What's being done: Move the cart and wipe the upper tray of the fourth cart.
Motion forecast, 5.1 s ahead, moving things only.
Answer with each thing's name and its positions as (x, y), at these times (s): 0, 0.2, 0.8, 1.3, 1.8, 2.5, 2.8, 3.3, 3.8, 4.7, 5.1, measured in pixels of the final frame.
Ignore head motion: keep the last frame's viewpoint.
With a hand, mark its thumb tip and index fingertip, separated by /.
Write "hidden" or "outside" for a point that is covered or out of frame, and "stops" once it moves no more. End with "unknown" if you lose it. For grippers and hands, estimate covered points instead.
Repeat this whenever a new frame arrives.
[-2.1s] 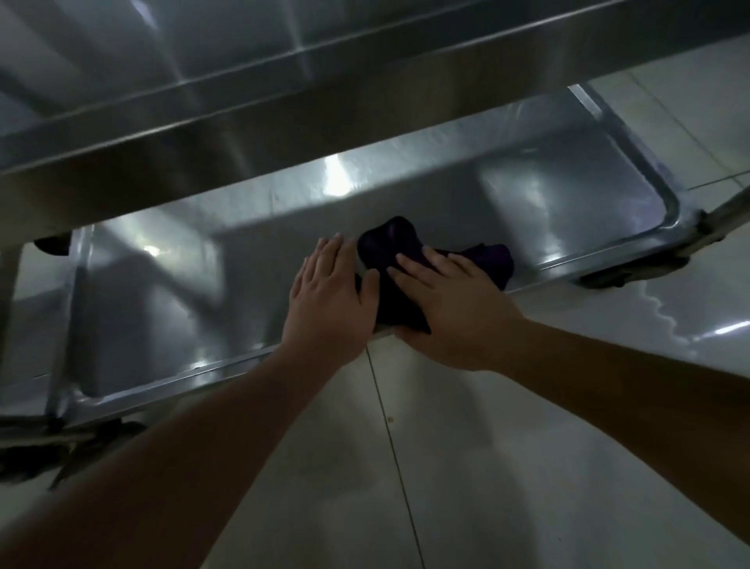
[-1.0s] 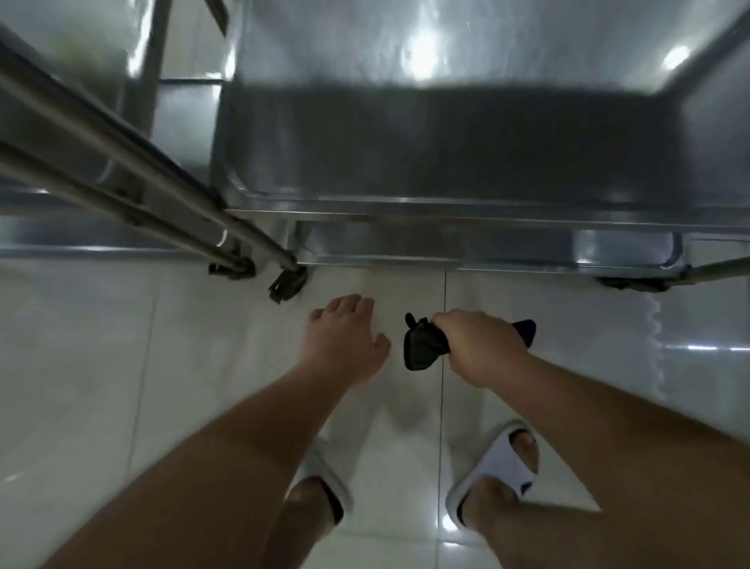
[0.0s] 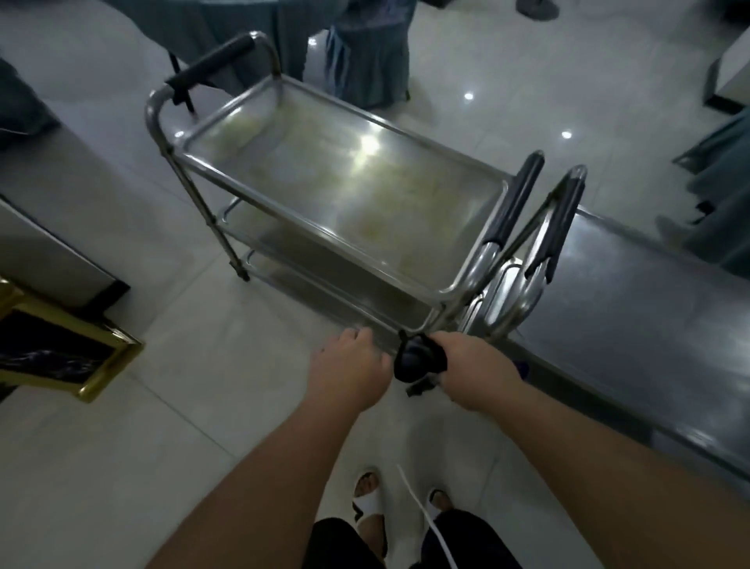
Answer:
dark purple cleaning cloth: (427, 358) (383, 302) (218, 170) (142, 135) (191, 103) (230, 88) (234, 106) (202, 153) (272, 94) (224, 159) (300, 99)
left hand: (382, 350)/(370, 338) (325, 313)/(313, 304) (149, 200)/(125, 195) (46, 137)/(33, 123) (112, 95)/(119, 85) (175, 59)/(184, 57) (206, 53)/(218, 55) (235, 54)/(244, 42) (231, 56)/(241, 44) (236, 57)/(240, 40) (238, 58)/(242, 42)
right hand: (437, 374)/(424, 352) (402, 311)/(383, 293) (242, 170)/(222, 167) (162, 132)/(152, 133) (205, 111)/(192, 100) (235, 97)/(230, 82) (232, 113)/(237, 100) (158, 155)/(176, 143) (239, 92)/(253, 85) (200, 166)/(209, 158) (286, 103)/(299, 99)

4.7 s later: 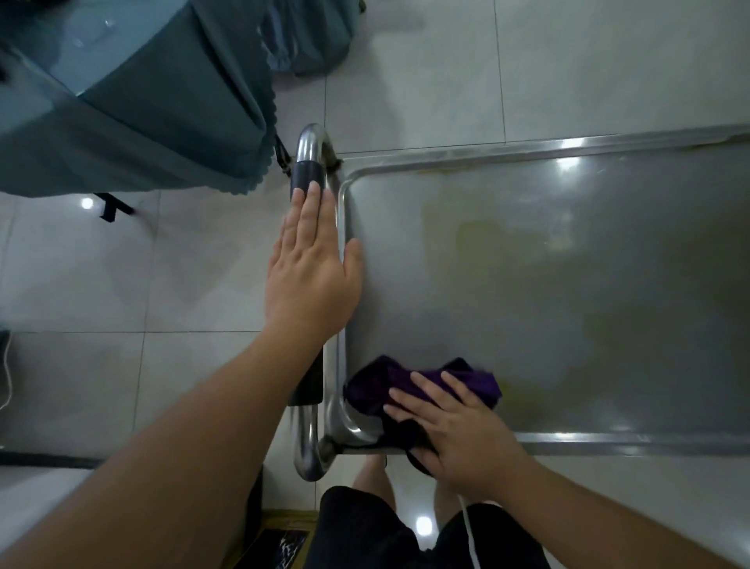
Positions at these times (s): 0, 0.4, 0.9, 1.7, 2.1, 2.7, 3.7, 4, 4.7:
dark purple cleaning cloth: (417, 394) (420, 188) (454, 299) (500, 175) (528, 339) (564, 193) (626, 308) (604, 168) (655, 409)
right hand: (412, 446)/(392, 407) (411, 215)/(406, 184) (440, 340)/(428, 305) (487, 195)/(481, 165) (528, 391)/(505, 346) (552, 214)/(541, 183) (621, 344)/(598, 306) (583, 188)/(586, 158) (626, 438)/(622, 393)

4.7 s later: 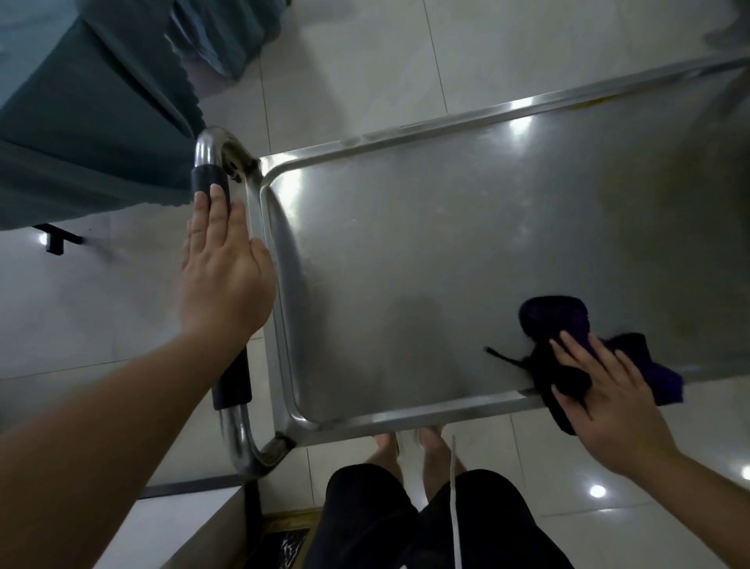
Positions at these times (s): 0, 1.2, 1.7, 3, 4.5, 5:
dark purple cleaning cloth: (581, 355) (330, 375) (441, 167) (417, 141) (426, 370) (566, 341)
left hand: (252, 234)/(229, 194) (246, 231)/(222, 188) (248, 234)/(227, 192) (251, 237)/(229, 199) (259, 232)/(230, 193) (286, 252)/(281, 209)
right hand: (557, 387)/(554, 346) (318, 434)/(298, 385) (411, 184)/(428, 153) (373, 140)/(396, 115) (423, 426)/(401, 384) (538, 370)/(544, 321)

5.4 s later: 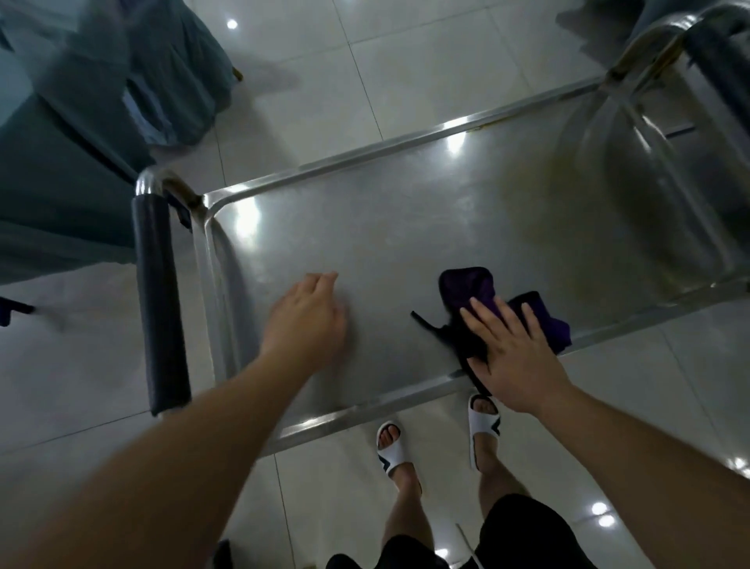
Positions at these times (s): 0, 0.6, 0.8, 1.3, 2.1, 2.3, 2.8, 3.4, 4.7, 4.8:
dark purple cleaning cloth: (490, 319) (588, 290) (666, 261) (559, 275) (526, 217) (481, 215) (566, 160) (565, 110) (608, 99) (626, 112)
left hand: (337, 306)/(330, 272) (425, 243)/(400, 219) (423, 246)/(396, 223) (421, 250)/(393, 223) stops
right hand: (472, 356)/(469, 313) (575, 326)/(563, 284) (648, 291)/(638, 253) (533, 314)/(532, 266) (494, 251)/(500, 213) (487, 255)/(464, 227) (529, 165)/(551, 149) (547, 127)/(545, 106) (586, 113)/(585, 91) (607, 134)/(605, 114)

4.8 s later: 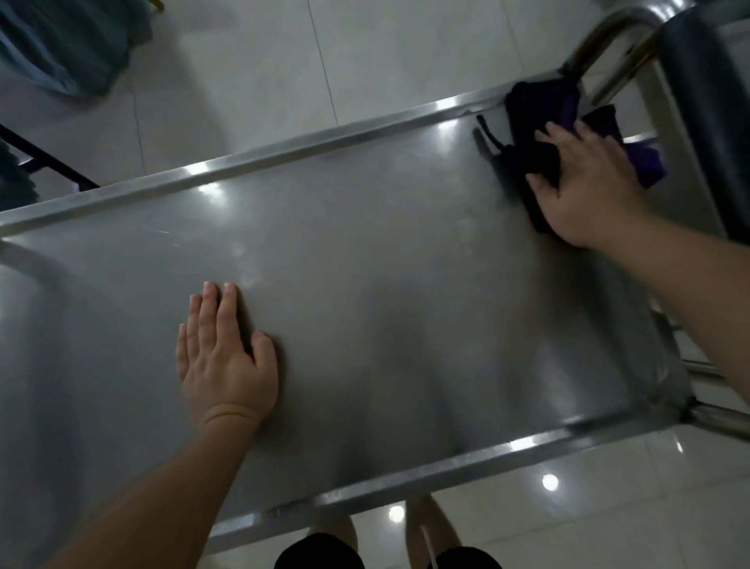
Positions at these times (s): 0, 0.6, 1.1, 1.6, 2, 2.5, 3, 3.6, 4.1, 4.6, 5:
dark purple cleaning cloth: (565, 141) (599, 358) (489, 116) (548, 402) (433, 188) (412, 288) (339, 253) (303, 293) (322, 467) (293, 565) outside
left hand: (254, 333)/(220, 287) (257, 336)/(222, 288) (256, 334)/(221, 289) (253, 337)/(218, 290) (256, 335)/(220, 288) (256, 334)/(221, 287) (257, 336)/(221, 290) (223, 335)/(215, 283) (228, 354)/(211, 313) outside/(207, 512) outside
right hand: (533, 172)/(541, 136) (579, 412)/(562, 346) (442, 126)/(456, 83) (542, 469)/(515, 399) (406, 227)/(404, 181) (400, 351)/(388, 290) (324, 307)/(316, 255) (283, 356)/(278, 291) (340, 535)/(292, 476) outside outside

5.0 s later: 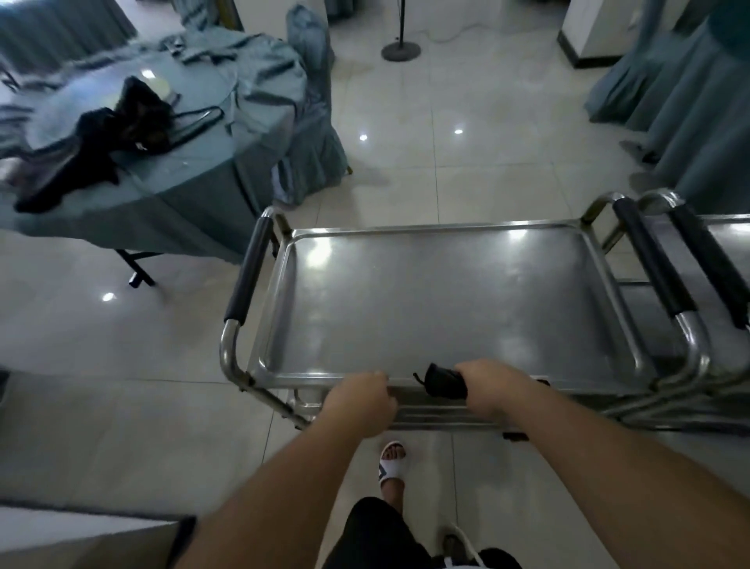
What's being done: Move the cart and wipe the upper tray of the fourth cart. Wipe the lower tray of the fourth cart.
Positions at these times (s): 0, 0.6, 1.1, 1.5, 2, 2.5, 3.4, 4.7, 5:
dark purple cleaning cloth: (450, 381) (404, 427) (291, 473) (314, 452) (320, 425) (299, 391) (373, 378) (311, 384) (320, 374)
left hand: (389, 397)/(383, 385) (329, 447)/(324, 432) (248, 475)/(258, 459) (257, 474)/(258, 456) (275, 428)/(262, 413) (278, 388)/(281, 394) (276, 391)/(271, 399) stops
right hand: (469, 398)/(458, 389) (431, 447)/(413, 434) (308, 490)/(296, 477) (325, 470)/(319, 451) (326, 437)/(321, 423) (289, 405)/(291, 393) (353, 376)/(364, 362) (297, 397)/(296, 380) (308, 382)/(308, 365)

